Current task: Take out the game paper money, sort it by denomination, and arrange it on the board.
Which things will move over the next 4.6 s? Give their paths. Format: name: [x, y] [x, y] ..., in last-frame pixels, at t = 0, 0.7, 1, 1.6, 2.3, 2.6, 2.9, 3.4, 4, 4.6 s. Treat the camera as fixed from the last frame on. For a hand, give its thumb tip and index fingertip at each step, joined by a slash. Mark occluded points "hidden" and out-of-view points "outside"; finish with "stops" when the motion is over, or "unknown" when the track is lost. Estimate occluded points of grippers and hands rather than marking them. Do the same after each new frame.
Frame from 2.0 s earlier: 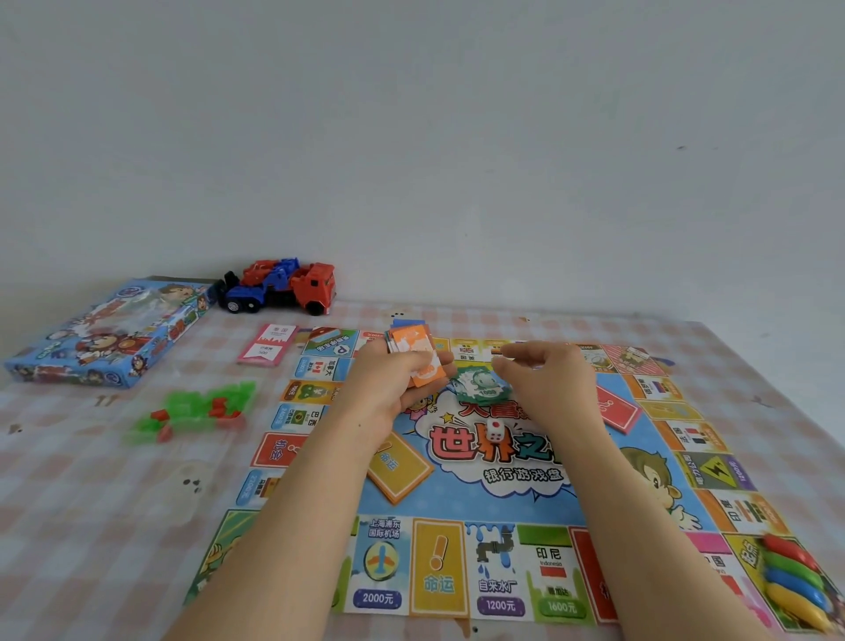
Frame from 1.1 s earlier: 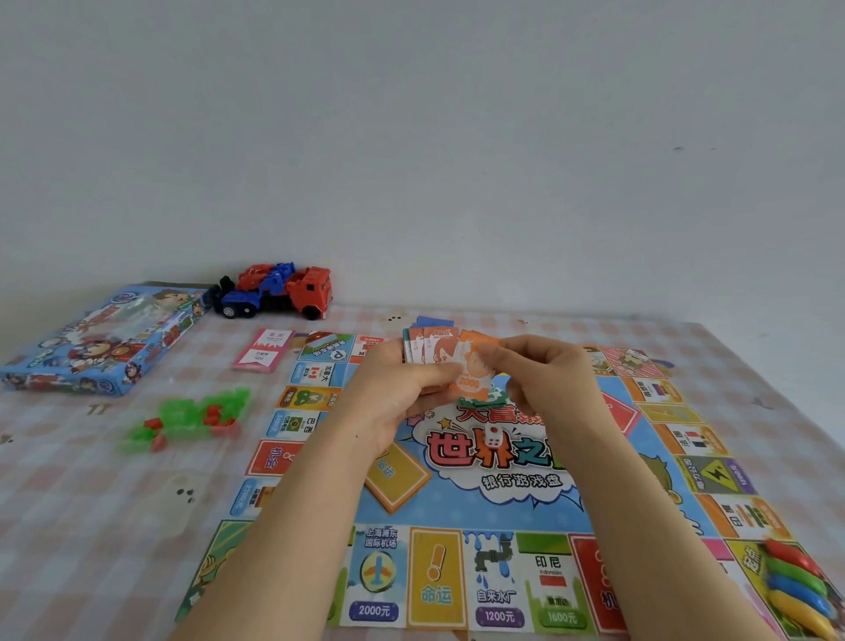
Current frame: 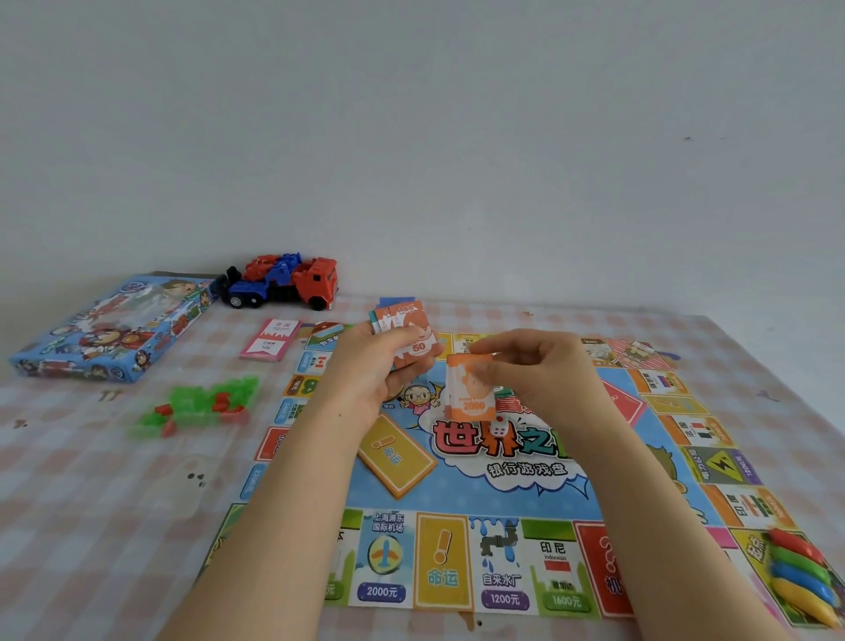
orange play money bills: [470, 387] [492, 361] [495, 360] [550, 386] [546, 427] stops
brown 50 play money bills: [409, 332] [453, 348] [450, 346] [447, 341] [479, 356] [483, 367] [482, 367] [492, 374] [498, 373] [504, 358]
teal 100 play money bills: hidden hidden hidden hidden hidden hidden hidden [446, 342] [453, 342] [392, 324]
blue 10 play money bills: [395, 304] [453, 323] [446, 318] [422, 313] [453, 323] [454, 325] [457, 325] [453, 324] [449, 318] [372, 297]
left hand: [422, 330]/[426, 321] [477, 352]/[484, 346] [478, 370]/[472, 351] [459, 360]/[450, 342] [486, 373]/[481, 352] [478, 368]/[478, 354] [486, 378]/[480, 356] [481, 367]/[475, 352] [477, 361]/[471, 346] [407, 320]/[403, 311]
right hand: [472, 363]/[469, 349] [507, 342]/[503, 327] [499, 347]/[499, 329] [552, 371]/[542, 350] [502, 346]/[505, 355] [495, 359]/[501, 351] [488, 359]/[490, 345] [495, 361]/[504, 355] [497, 357]/[501, 358] [511, 349]/[508, 325]

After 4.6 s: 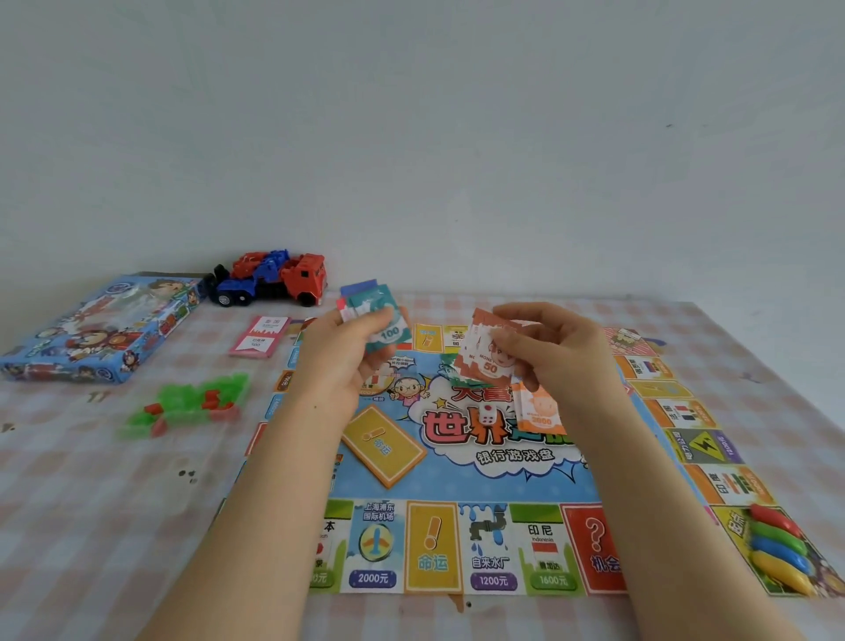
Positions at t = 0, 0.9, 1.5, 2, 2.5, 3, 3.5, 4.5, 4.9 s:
brown 50 play money bills: [490, 348] [393, 377] stops
teal 100 play money bills: [379, 317] [374, 325] [411, 340] [427, 346] [436, 344] [449, 410] [438, 419] stops
pink-red 5000 play money bills: [343, 307] [332, 311] [361, 322] [377, 324] [374, 332] [382, 333] [399, 340] [430, 350] [424, 353]
blue 10 play money bills: [359, 291] [353, 294] [380, 302] [383, 302] [366, 300] [374, 301] [389, 305] [387, 303] [374, 306]
left hand: [394, 313]/[390, 304] [378, 318]/[377, 310] [413, 339]/[408, 326] [414, 338]/[411, 330] [391, 317]/[397, 321] [395, 318]/[405, 323] [406, 330]/[413, 332] [421, 331]/[413, 328] [417, 336]/[402, 328]
right hand: [498, 339]/[494, 315] [436, 296]/[432, 306] [426, 320]/[429, 328] [428, 321]/[433, 326] [443, 328]/[445, 327] [437, 388]/[435, 379] [447, 314]/[452, 331] [439, 329]/[442, 333] [431, 334]/[436, 336]

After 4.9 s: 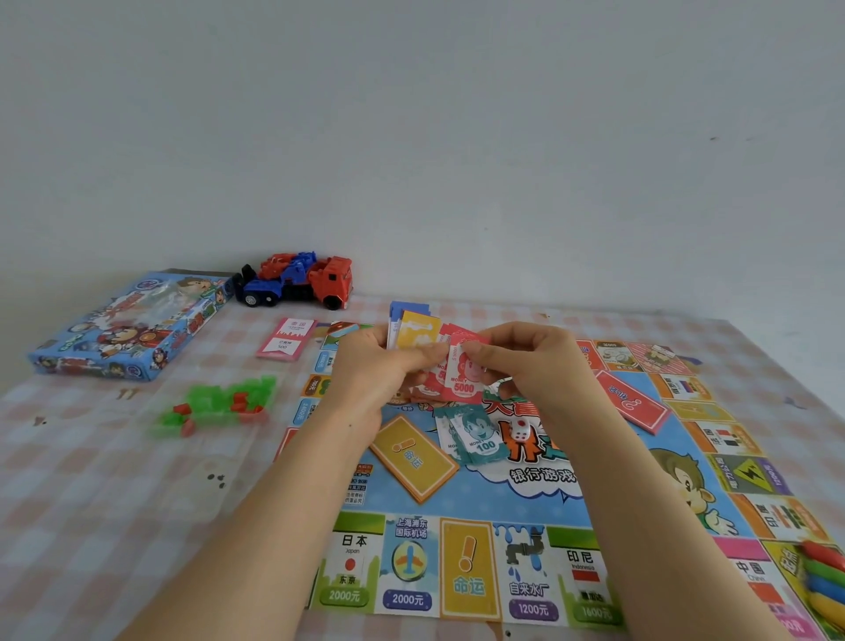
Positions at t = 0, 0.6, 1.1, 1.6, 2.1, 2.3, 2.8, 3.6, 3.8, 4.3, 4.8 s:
pink-red 5000 play money bills: [458, 365] [466, 361] [540, 335] [556, 348] [547, 363] stops
yellow play money bills: [419, 333] [428, 345] [436, 352] [438, 345] [448, 350] [451, 344] [456, 355] [465, 353] [469, 349] [384, 349] [379, 385]
purple 500 play money bills: hidden hidden hidden hidden hidden hidden [430, 336] [429, 326] [393, 312] [345, 309] [391, 319]
blue 10 play money bills: [407, 313] [410, 318] [412, 318] [412, 315] [420, 321] [423, 324] [416, 320] [401, 320] [363, 304] [314, 298] [358, 309]
left hand: [450, 346]/[434, 337] [444, 337]/[437, 336] [442, 333]/[447, 334] [444, 334]/[447, 330] [455, 340]/[448, 335] [462, 345]/[457, 336] [464, 361]/[449, 339] [446, 331]/[436, 327] [405, 312]/[401, 309] [358, 301]/[350, 296] [412, 314]/[393, 314]
right hand: [465, 345]/[469, 346] [476, 341]/[480, 343] [549, 318]/[548, 300] [558, 333]/[548, 320] [497, 311]/[496, 326] [461, 325]/[467, 341] [469, 332]/[470, 337] [480, 334]/[479, 319] [483, 329]/[484, 316] [398, 333]/[390, 323] [415, 291]/[414, 311]

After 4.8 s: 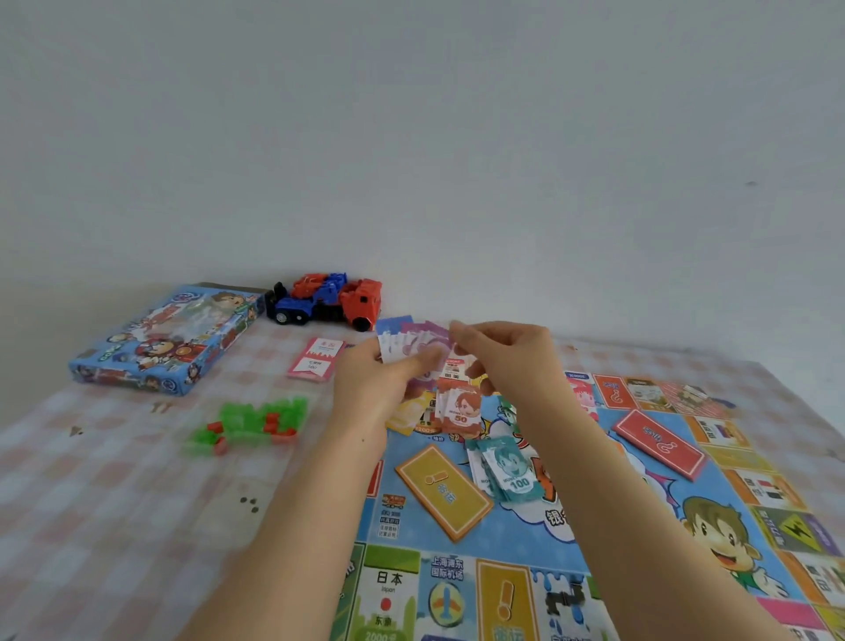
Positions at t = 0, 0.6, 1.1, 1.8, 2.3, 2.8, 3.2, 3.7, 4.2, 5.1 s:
purple 500 play money bills: [430, 349] [469, 369] [503, 359] [709, 471] [714, 531] stops
blue 10 play money bills: [395, 336] [428, 348] [434, 358] [522, 381] [577, 416] [598, 444] [598, 512] [589, 528] [587, 527] [583, 523]
left hand: [449, 344]/[429, 342] [462, 364]/[455, 353] [442, 338]/[450, 349] [536, 363]/[533, 365] [589, 398]/[586, 404] [601, 436]/[594, 435] [595, 459]/[589, 479] [578, 484]/[577, 477] [570, 469]/[575, 474] [565, 467]/[563, 471]
right hand: [453, 321]/[451, 340] [470, 351]/[472, 358] [499, 346]/[506, 333] [693, 450]/[682, 428] [660, 428]/[661, 416] [625, 448]/[626, 435] [620, 503]/[617, 494] [599, 529]/[591, 507] [600, 513]/[590, 492] [604, 493]/[600, 497]

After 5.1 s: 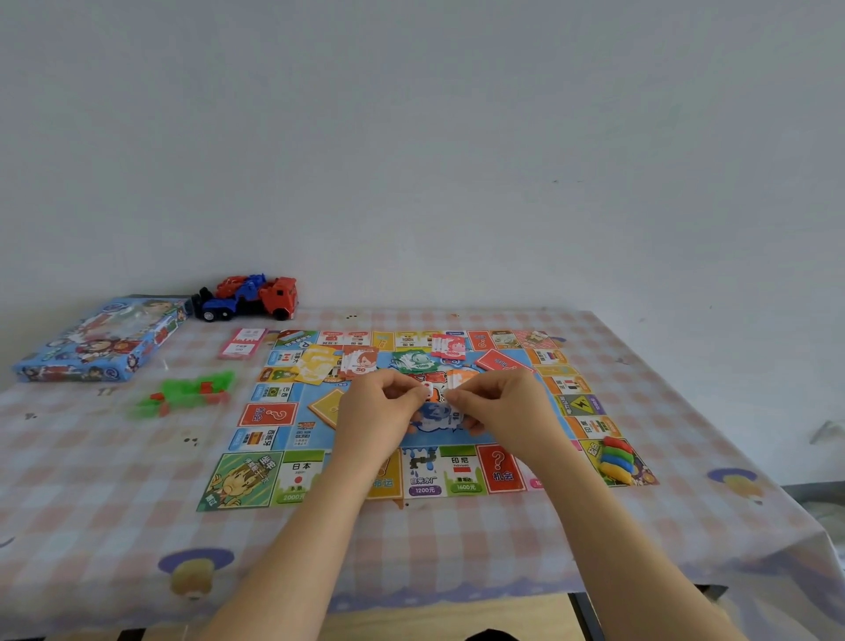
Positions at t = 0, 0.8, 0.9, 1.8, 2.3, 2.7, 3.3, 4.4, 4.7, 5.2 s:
blue 10 play money bills: [437, 415] [436, 417] [437, 417] [456, 364] [457, 365] [456, 380] [457, 407] [586, 317] [572, 327] [568, 332]
left hand: [424, 382]/[422, 384] [426, 383]/[418, 384] [425, 381]/[418, 383] [446, 362]/[442, 360] [443, 362]/[438, 359] [448, 371]/[443, 368] [452, 403]/[444, 395] [546, 311]/[546, 298] [543, 324]/[554, 312] [548, 338]/[558, 336]
right hand: [447, 392]/[448, 397] [443, 401]/[446, 404] [443, 403]/[446, 404] [469, 361]/[471, 362] [471, 360]/[472, 364] [465, 377]/[469, 373] [460, 410]/[466, 404] [595, 321]/[600, 318] [580, 327]/[582, 324] [582, 336]/[572, 330]

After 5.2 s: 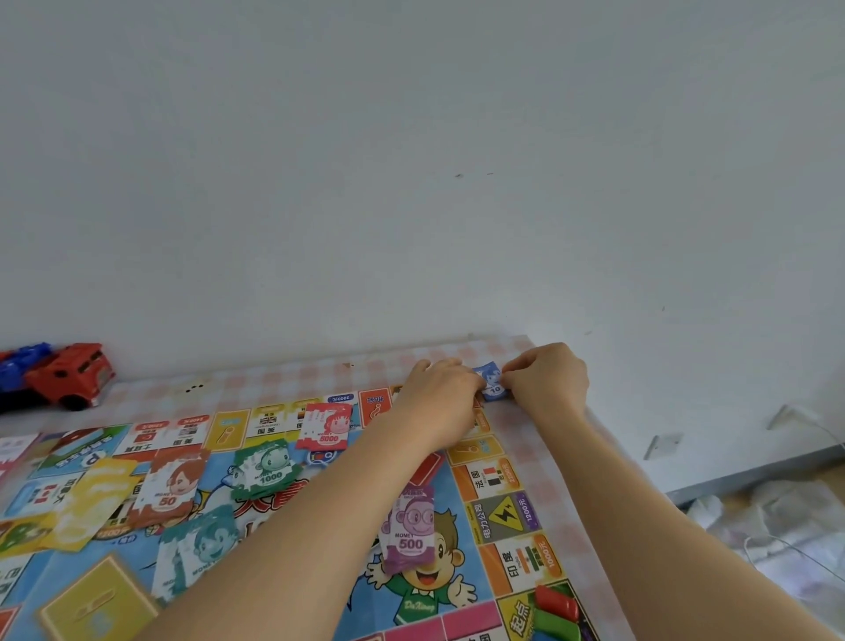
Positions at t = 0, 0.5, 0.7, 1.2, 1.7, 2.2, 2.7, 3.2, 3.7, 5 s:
purple 500 play money bills: [409, 526] [409, 526] [409, 526] [409, 526] [413, 518] [409, 507] [398, 496] [399, 501] [400, 489] [515, 419]
left hand: [467, 391]/[483, 382] [446, 363]/[467, 338] [411, 356]/[431, 346] [370, 469]/[367, 455] [415, 516]/[387, 506] [399, 503]/[393, 470] [388, 479]/[390, 450] [384, 455]/[388, 462] [394, 475]/[382, 469] [483, 409]/[492, 394]
right hand: [512, 380]/[498, 375] [520, 369]/[502, 375] [485, 367]/[469, 371] [412, 510]/[443, 494] [389, 559]/[424, 512] [409, 532]/[442, 476] [391, 499]/[395, 486] [397, 499]/[399, 504] [394, 491]/[401, 496] [536, 416]/[528, 413]

